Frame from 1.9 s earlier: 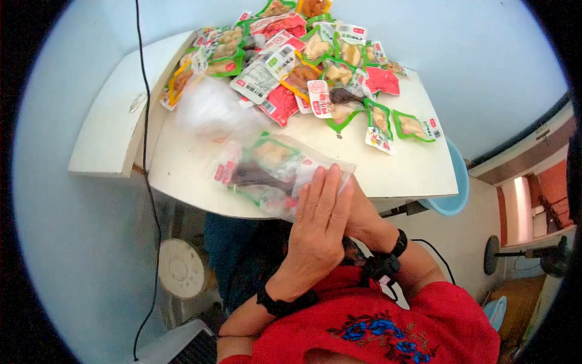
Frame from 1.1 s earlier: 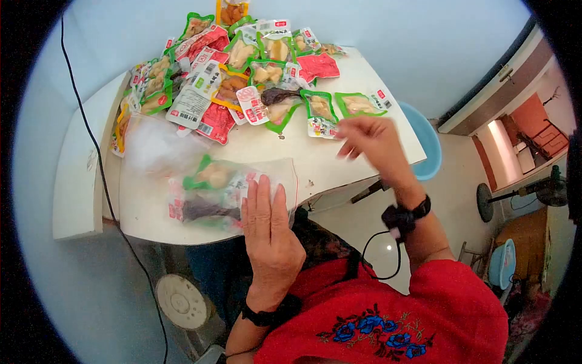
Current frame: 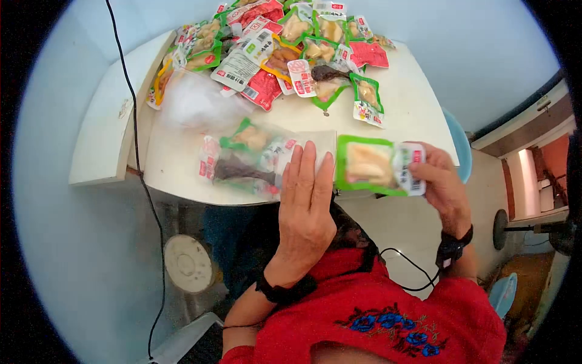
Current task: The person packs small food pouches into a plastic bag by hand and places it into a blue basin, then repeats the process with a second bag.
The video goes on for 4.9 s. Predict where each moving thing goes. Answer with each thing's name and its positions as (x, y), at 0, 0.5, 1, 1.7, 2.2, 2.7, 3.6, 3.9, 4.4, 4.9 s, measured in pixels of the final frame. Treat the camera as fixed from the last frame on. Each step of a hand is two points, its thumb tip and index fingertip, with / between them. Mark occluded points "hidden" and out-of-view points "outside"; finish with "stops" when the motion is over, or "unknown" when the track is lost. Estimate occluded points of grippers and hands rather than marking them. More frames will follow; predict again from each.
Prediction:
clear zip bag with red seal: (266, 164) (264, 163) (259, 155) (267, 154) (270, 158) (263, 165) (218, 303) (215, 306) (222, 303) (227, 317)
large green-edged pouch of pale food: (380, 167) (292, 148) (261, 136) (264, 133) (266, 133) (257, 145) hidden hidden hidden hidden
left hand: (314, 191)/(324, 155) (315, 193)/(325, 157) (315, 190)/(326, 154) (325, 210)/(325, 174) (309, 204)/(307, 180) (267, 216)/(260, 184) (177, 316)/(189, 301) (176, 312)/(186, 304) (208, 323)/(182, 315) (209, 317)/(202, 318)
right hand: (412, 167)/(401, 147) (338, 157)/(317, 143) (309, 138)/(293, 135) (309, 131)/(292, 141) (354, 138)/(350, 124) (336, 136)/(335, 127) (235, 267)/(238, 266) (231, 274)/(234, 274) (230, 286)/(233, 283) (233, 299)/(232, 292)

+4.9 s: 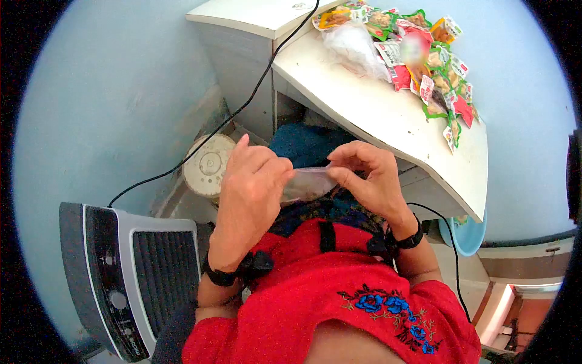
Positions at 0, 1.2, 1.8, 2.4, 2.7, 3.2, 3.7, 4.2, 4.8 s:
clear zip bag with red seal: (306, 184) (282, 195) (315, 192) (308, 178) (299, 178) (295, 195) (300, 178) (336, 162) (465, 190)
left hand: (287, 173)/(284, 167) (247, 177)/(231, 166) (308, 192)/(295, 191) (298, 165)/(293, 163) (296, 160)/(292, 162) (294, 182)/(295, 182) (261, 153)/(282, 160) (319, 171)/(318, 152) (416, 182)/(409, 162)
right hand: (331, 169)/(333, 163) (328, 175)/(330, 174) (339, 175)/(343, 170) (314, 202)/(308, 194) (319, 202)/(312, 195) (323, 212)/(311, 174) (322, 169)/(316, 167) (363, 179)/(350, 163) (471, 212)/(465, 190)

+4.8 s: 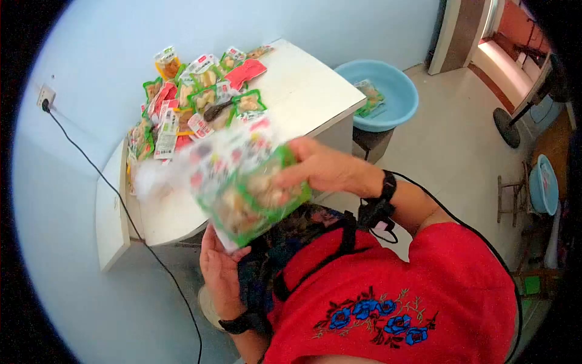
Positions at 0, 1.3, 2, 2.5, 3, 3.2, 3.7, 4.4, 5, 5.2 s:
clear zip bag with red seal: (247, 185) (376, 106) hidden hidden hidden hidden hidden hidden hidden hidden
clear zip bag with red seal: hidden hidden (140, 198) (142, 183) (146, 168) (147, 165) (144, 178) (140, 160) (153, 109) (156, 105)
left hand: (210, 249)/(215, 223) (210, 248)/(218, 241) (214, 271)/(218, 261) (219, 281)/(221, 271) (201, 273)/(201, 263) (183, 259)/(183, 250) (147, 202)/(126, 199) (124, 181)/(123, 171) (167, 180)/(151, 183) (161, 184)/(150, 187)
right hand: (275, 183)/(259, 171) (378, 93)/(381, 96) (158, 197)/(156, 185) (150, 173)/(152, 166) (155, 146)/(163, 148) (159, 144)/(166, 147) (158, 163)/(161, 158) (160, 137)/(164, 141) (172, 93)/(168, 97) (172, 88)/(168, 92)

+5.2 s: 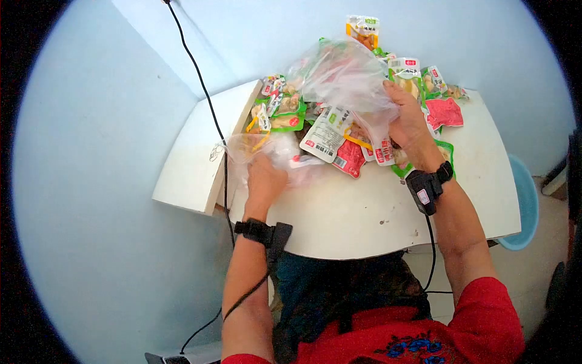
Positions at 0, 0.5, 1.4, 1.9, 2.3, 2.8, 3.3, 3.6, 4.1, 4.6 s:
clear zip bag with red seal: (347, 84) (343, 84) (318, 194) (288, 202) (308, 208) (315, 225) (306, 222) (295, 215) (289, 212) (289, 219)
left hand: (285, 168)/(267, 161) (259, 162)/(260, 148) (277, 192)/(268, 183) (231, 194)/(237, 196) (254, 236)/(259, 236) (272, 207)/(265, 202) (237, 197)/(243, 199) (219, 189)/(225, 193) (342, 216)/(318, 204) (351, 220)/(341, 222)
right hand: (385, 82)/(373, 80) (374, 93)/(354, 91) (334, 147)/(336, 156) (326, 149)/(320, 162) (334, 151)/(336, 150) (333, 173)/(332, 169) (336, 176)/(336, 169) (334, 169)/(341, 166) (326, 169)/(335, 168) (350, 185)/(356, 192)

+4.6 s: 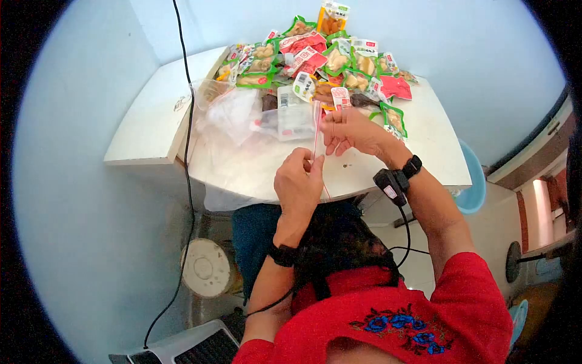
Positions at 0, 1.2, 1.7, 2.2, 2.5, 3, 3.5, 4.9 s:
clear zip bag with red seal: (259, 159) (263, 178) (256, 174) (244, 179) (245, 179) (257, 178) (263, 181) (272, 183)
white and pink snack pouch: (294, 114) (294, 114) (294, 114) (294, 113) (311, 113) (369, 158) (367, 152) (373, 176)
left hand: (321, 158)/(311, 160) (309, 186)/(308, 173) (297, 194)/(290, 167) (290, 196)/(282, 167) (281, 200)/(272, 168) (307, 188)/(304, 158) (313, 188)/(310, 159) (339, 194)/(337, 155)
right hand: (320, 124)/(323, 134) (327, 156)/(332, 158) (333, 168)/(331, 158) (315, 126)/(292, 117) (323, 115)/(315, 103) (360, 134)/(358, 123) (381, 169)/(402, 159) (401, 169)/(392, 159)

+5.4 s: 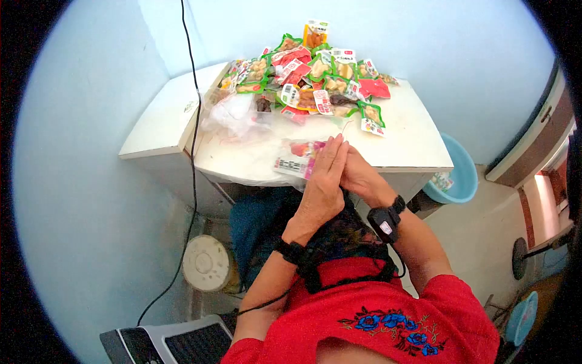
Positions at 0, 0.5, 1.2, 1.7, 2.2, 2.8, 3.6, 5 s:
white and pink snack pouch: (302, 157) (281, 160) (282, 162) stops
small green-edged pouch with white label: (372, 118) (372, 118) (371, 116) (384, 133) (379, 133) (373, 131) (377, 141) (292, 143)
left hand: (331, 182)/(345, 142) (321, 182)/(332, 142) (323, 182)/(336, 143) (324, 178)/(339, 153) (327, 177)/(338, 158) (322, 177)/(325, 152) (320, 179)/(321, 145) (324, 184)/(327, 145)
right hand: (326, 147)/(315, 145) (300, 152)/(302, 152) (368, 132)/(379, 127) (397, 136)/(399, 135) (387, 144)/(401, 132) (375, 142)/(391, 131) (386, 141)/(387, 131) (319, 148)/(312, 151)

